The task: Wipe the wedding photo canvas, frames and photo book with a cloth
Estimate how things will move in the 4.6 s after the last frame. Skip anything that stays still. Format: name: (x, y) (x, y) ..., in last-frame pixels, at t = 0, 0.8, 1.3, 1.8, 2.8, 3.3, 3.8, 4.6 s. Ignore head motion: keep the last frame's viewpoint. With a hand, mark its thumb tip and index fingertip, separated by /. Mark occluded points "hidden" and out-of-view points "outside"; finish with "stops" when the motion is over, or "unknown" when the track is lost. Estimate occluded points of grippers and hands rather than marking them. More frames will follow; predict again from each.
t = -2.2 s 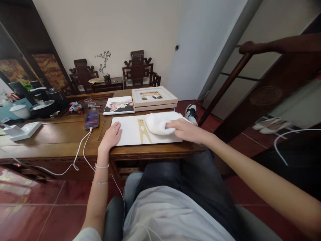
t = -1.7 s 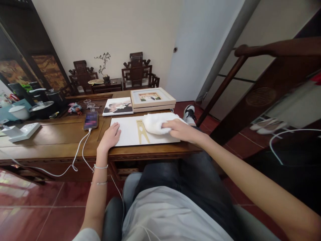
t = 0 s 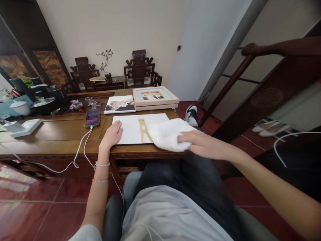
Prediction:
white fluffy cloth: (171, 134) (152, 119) (152, 127) (148, 122) (141, 128) (140, 122) (127, 130) (121, 114)
left hand: (122, 128)/(123, 123) (122, 128)/(123, 122) (121, 128)/(122, 123) (121, 128)/(122, 123) (122, 127)/(123, 123) (121, 127)/(123, 123) (106, 115)/(111, 114) (122, 126)/(125, 124)
right hand: (190, 146)/(182, 150) (151, 129)/(141, 130) (160, 138)/(147, 140) (148, 132)/(139, 133) (141, 141)/(132, 142) (142, 133)/(132, 133) (132, 143)/(121, 150) (118, 116)/(117, 121)

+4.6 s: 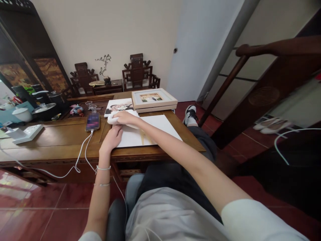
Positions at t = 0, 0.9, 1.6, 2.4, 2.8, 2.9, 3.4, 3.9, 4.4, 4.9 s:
white fluffy cloth: (121, 117) (168, 135) (158, 116) (162, 114) (171, 132) (171, 130) (173, 126) (166, 116) (172, 126) (174, 129)
right hand: (118, 120)/(117, 124) (186, 146)/(181, 151) (164, 122)/(161, 124) (166, 121)/(157, 123) (187, 145)/(171, 147) (189, 145)/(175, 147) (184, 139)/(169, 140) (172, 126)/(160, 126) (189, 140)/(172, 142) (186, 141)/(173, 144)

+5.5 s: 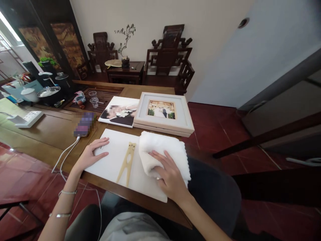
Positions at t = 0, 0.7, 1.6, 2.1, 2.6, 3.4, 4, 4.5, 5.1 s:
white fluffy cloth: (162, 155) (160, 153) (160, 171) (159, 193) (161, 159) (159, 159) (156, 155) (154, 187) (153, 161)
left hand: (109, 154)/(110, 142) (106, 152)/(110, 141) (107, 157)/(109, 143) (106, 156)/(107, 145) (105, 157)/(108, 144) (105, 159)/(107, 145) (105, 158)/(107, 143) stops
right hand: (163, 176)/(151, 173) (161, 173)/(153, 174) (155, 186)/(144, 175) (159, 215)/(142, 205) (152, 171)/(146, 161) (150, 172)/(142, 162) (150, 169)/(141, 159) (157, 214)/(140, 200) (148, 176)/(140, 166)

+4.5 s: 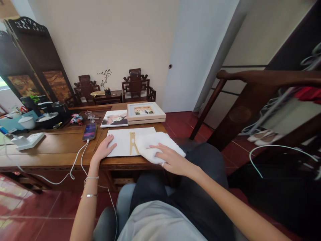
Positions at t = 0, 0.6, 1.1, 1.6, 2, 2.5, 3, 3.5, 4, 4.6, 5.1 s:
white fluffy cloth: (157, 147) (151, 134) (151, 133) (157, 143) (153, 133) (158, 150) (138, 131) (131, 135) (127, 146) (120, 140) (124, 128)
left hand: (116, 144)/(115, 137) (116, 144)/(115, 137) (116, 144)/(115, 138) (114, 145)/(114, 139) (114, 146)/(115, 139) (114, 143)/(115, 138) (114, 143)/(115, 138) (113, 143)/(115, 137) (110, 138)/(111, 134) (103, 134)/(107, 130) (113, 142)/(115, 138)
right hand: (165, 163)/(152, 161) (151, 144)/(144, 143) (152, 144)/(143, 142) (159, 157)/(148, 154) (153, 143)/(145, 140) (165, 168)/(155, 169) (133, 139)/(126, 137) (133, 145)/(126, 144) (128, 159)/(121, 159) (117, 152)/(111, 153) (116, 131)/(115, 131)

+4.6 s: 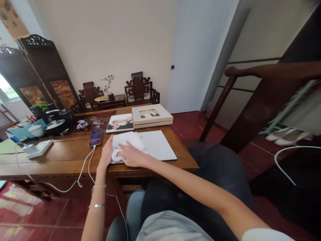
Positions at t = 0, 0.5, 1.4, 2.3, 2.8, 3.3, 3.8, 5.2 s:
white fluffy cloth: (126, 145) (130, 132) (166, 148) (167, 152) (155, 129) (173, 155) (155, 130) (144, 153)
left hand: (109, 139)/(113, 135) (119, 147)/(121, 142) stops
right hand: (124, 158)/(118, 159) (122, 135)/(121, 136) (168, 159)/(161, 160) (172, 165)/(164, 164) (151, 135)/(146, 134) (177, 172)/(168, 173) (148, 134)/(145, 133) (148, 167)/(141, 170)

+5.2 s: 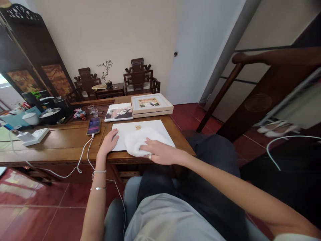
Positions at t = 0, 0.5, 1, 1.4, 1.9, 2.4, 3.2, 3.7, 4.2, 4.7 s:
white fluffy cloth: (143, 141) (140, 123) (137, 137) (131, 126) (134, 130) (123, 122) (168, 139) (154, 118) (166, 142) (155, 121)
left hand: (118, 136)/(120, 131) (119, 137)/(121, 130) (119, 136)/(120, 131) (113, 129)/(115, 124) (120, 135)/(120, 130) stops
right hand: (147, 154)/(139, 157) (132, 131)/(126, 128) (141, 146)/(135, 150) (125, 136)/(120, 136) (137, 137)/(136, 141) (114, 124)/(114, 120) (165, 145)/(161, 145) (148, 116)/(146, 115) (168, 154)/(159, 149) (149, 128)/(142, 127)

